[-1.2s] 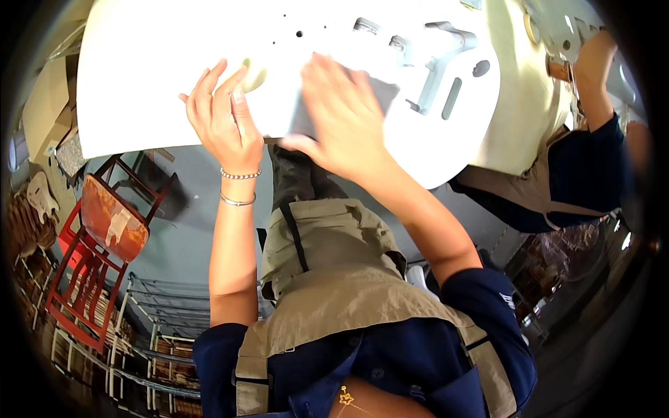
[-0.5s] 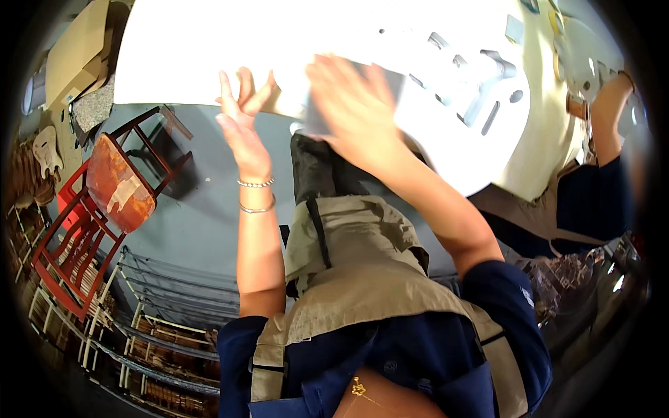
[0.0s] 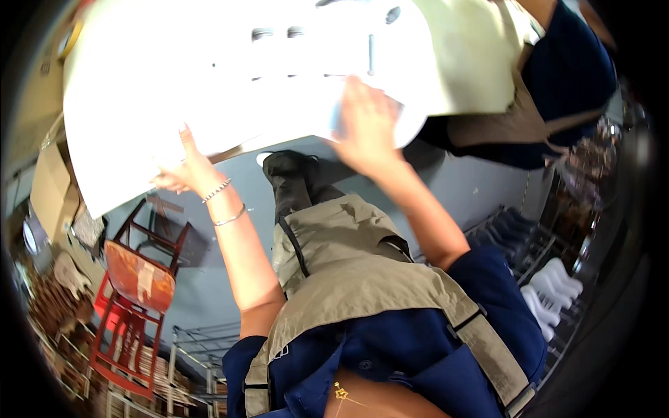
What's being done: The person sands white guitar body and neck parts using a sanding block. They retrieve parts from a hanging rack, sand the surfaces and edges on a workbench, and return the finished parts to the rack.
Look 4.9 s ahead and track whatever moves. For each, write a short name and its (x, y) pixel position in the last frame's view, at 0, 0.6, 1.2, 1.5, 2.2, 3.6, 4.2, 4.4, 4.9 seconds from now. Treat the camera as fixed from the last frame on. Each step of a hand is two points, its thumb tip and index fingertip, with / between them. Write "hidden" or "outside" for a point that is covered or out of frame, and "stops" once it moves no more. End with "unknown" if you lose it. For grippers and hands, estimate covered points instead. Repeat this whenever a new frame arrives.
white guitar body: (298, 73) (314, 60) (624, 123) (597, 50) hidden hidden hidden (591, 66) (598, 82)
gray and blue sanding sponge: (366, 117) (405, 99) (624, 165) (618, 146) (596, 97) (489, 36) stops
small gray sandpaper piece: outside outside outside outside outside outside (500, 3) (586, 77) outside
left hand: (179, 125)/(153, 155) (167, 141)/(176, 133) unknown
right hand: (328, 135)/(347, 81) (380, 97)/(421, 78) unknown

